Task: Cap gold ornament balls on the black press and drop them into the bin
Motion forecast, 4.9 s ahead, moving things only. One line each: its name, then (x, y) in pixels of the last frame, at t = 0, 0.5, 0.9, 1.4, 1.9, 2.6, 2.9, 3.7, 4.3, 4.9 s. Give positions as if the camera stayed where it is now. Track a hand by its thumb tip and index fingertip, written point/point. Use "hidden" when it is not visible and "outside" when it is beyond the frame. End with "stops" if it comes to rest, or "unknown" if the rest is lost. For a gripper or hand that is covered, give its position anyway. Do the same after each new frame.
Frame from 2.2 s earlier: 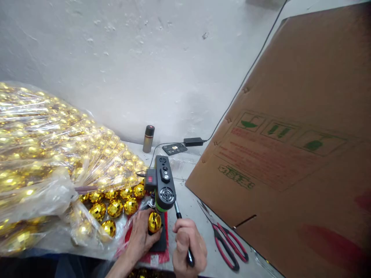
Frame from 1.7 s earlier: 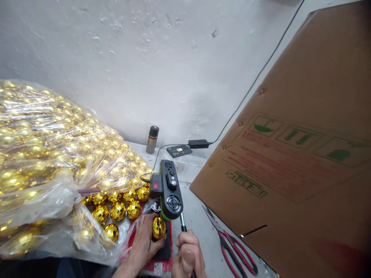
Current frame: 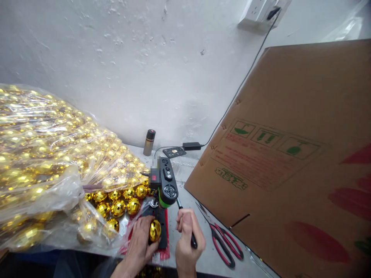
black-handled press lever: (189, 229) (184, 234) (188, 229) (189, 228) (189, 230) (183, 239) (183, 239) (182, 239) (177, 240) (186, 232)
gold ornament ball: (133, 206) (133, 205) (135, 203) (148, 216) (155, 220) (155, 222) (155, 222) (155, 222) (155, 220) (151, 269)
left hand: (154, 240)/(156, 221) (132, 211)/(140, 199) (142, 201)/(137, 195) (153, 217)/(147, 205) (158, 226)/(155, 210) (158, 229)/(155, 216) (158, 228)/(155, 216) (158, 227)/(155, 216) (158, 227)/(155, 211) (147, 275)/(150, 248)
right hand: (184, 216)/(175, 226) (182, 222)/(173, 232) (185, 214)/(175, 226) (185, 214)/(177, 227) (185, 216)/(176, 227) (181, 232)/(170, 239) (181, 231)/(170, 240) (182, 232)/(170, 239) (178, 234)/(167, 240) (184, 219)/(174, 228)

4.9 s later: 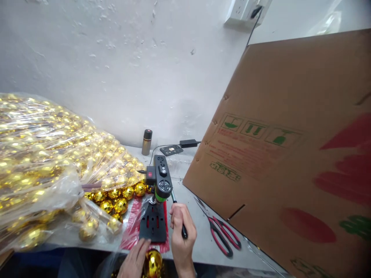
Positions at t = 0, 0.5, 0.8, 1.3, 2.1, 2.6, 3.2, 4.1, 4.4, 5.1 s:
gold ornament ball: (121, 206) (123, 206) (133, 203) (146, 214) (155, 216) stops
left hand: (149, 270)/(151, 243) (120, 212)/(130, 200) (139, 204)/(135, 196) (149, 213)/(143, 205) (157, 224)/(155, 210) (154, 228)/(155, 212) (155, 228)/(154, 214) (156, 228)/(155, 213) stops
right hand: (179, 210)/(170, 219) (176, 211)/(169, 220) (177, 210)/(169, 220) (178, 204)/(172, 217) (178, 211)/(171, 221) (177, 219)/(170, 231) (179, 221)/(169, 232) (177, 224)/(169, 234) (178, 223)/(169, 234) (179, 216)/(170, 225)

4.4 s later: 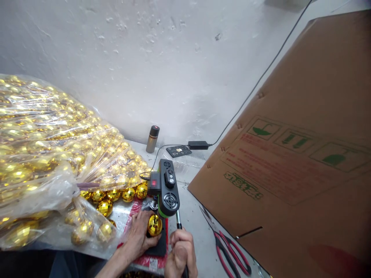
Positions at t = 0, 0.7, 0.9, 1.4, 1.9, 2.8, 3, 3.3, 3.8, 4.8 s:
black-handled press lever: (183, 252) (186, 251) (192, 247) (185, 252) (186, 252) (186, 253) (187, 253) (187, 252) (190, 250) (183, 254)
gold ornament ball: (154, 225) (154, 223) (151, 247) hidden hidden hidden hidden hidden hidden hidden
gold ornament ball: (128, 195) (128, 195) (128, 195) (128, 193) (130, 209) (151, 221) (153, 224) stops
left hand: (154, 234)/(155, 216) (154, 233)/(155, 215) (145, 255)/(152, 233) (125, 200)/(135, 189) (136, 211)/(131, 196) (156, 224)/(151, 210) (154, 228)/(152, 211) (154, 231)/(154, 213) (157, 229)/(155, 212) (156, 230)/(155, 216)
right hand: (182, 246)/(170, 255) (184, 237)/(172, 246) (186, 229)/(174, 240) (182, 236)/(171, 245) (182, 235)/(170, 244) (183, 236)/(172, 245) (184, 236)/(173, 247) (184, 235)/(173, 246) (186, 232)/(175, 242) (181, 246)/(168, 253)

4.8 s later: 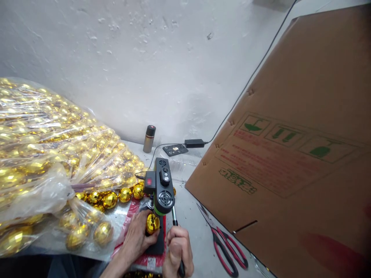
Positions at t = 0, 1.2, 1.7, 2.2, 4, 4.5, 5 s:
black-handled press lever: (179, 251) (179, 250) (184, 236) stops
gold ornament ball: (173, 191) (173, 191) (173, 191) (173, 196) outside outside outside
right hand: (177, 242)/(165, 250) (176, 236)/(165, 244) (179, 210)/(181, 199) (164, 191)/(167, 186) unknown

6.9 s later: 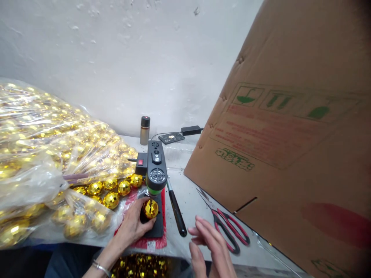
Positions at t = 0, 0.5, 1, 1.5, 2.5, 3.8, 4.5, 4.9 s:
black-handled press lever: (177, 212) (177, 218) (173, 218) (173, 220) (169, 223) (178, 214) (178, 215) (176, 217)
gold ornament ball: (124, 188) (124, 188) (124, 188) (124, 188) (124, 188) (130, 198) (147, 207) (150, 211)
left hand: (150, 217)/(149, 201) (154, 217)/(150, 203) (153, 220)/(151, 205) (153, 219)/(151, 205) (153, 219)/(151, 204) (134, 195)/(134, 191) (149, 215)/(146, 200) (154, 217)/(152, 203)
right hand: (193, 240)/(191, 224) (169, 215)/(162, 225) (173, 215)/(164, 231) (170, 219)/(163, 234) (168, 230)/(157, 238) (174, 202)/(165, 221) (174, 201)/(165, 224) (174, 206)/(165, 227)

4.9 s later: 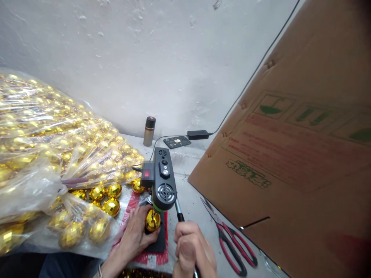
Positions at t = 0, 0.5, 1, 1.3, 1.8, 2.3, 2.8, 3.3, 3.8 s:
black-handled press lever: (188, 247) (181, 245) (179, 243) (176, 246) (190, 245) (184, 250) stops
gold ornament ball: (111, 207) (111, 207) (111, 207) (111, 207) (111, 207) (112, 206) (113, 204) (133, 234) (142, 223)
left hand: (156, 228)/(154, 212) (154, 228)/(155, 211) (155, 228)/(154, 212) (156, 227)/(154, 211) (153, 231)/(151, 212) (117, 197)/(122, 191) (129, 192)/(129, 181) (133, 227)/(137, 211) (149, 219)/(144, 208)
right hand: (186, 235)/(174, 258) (179, 252)/(165, 259) (183, 253)/(167, 263) (180, 256)/(164, 258) (184, 234)/(174, 255) (179, 238)/(169, 264) (180, 237)/(170, 260) (181, 235)/(171, 256) (182, 236)/(171, 257)

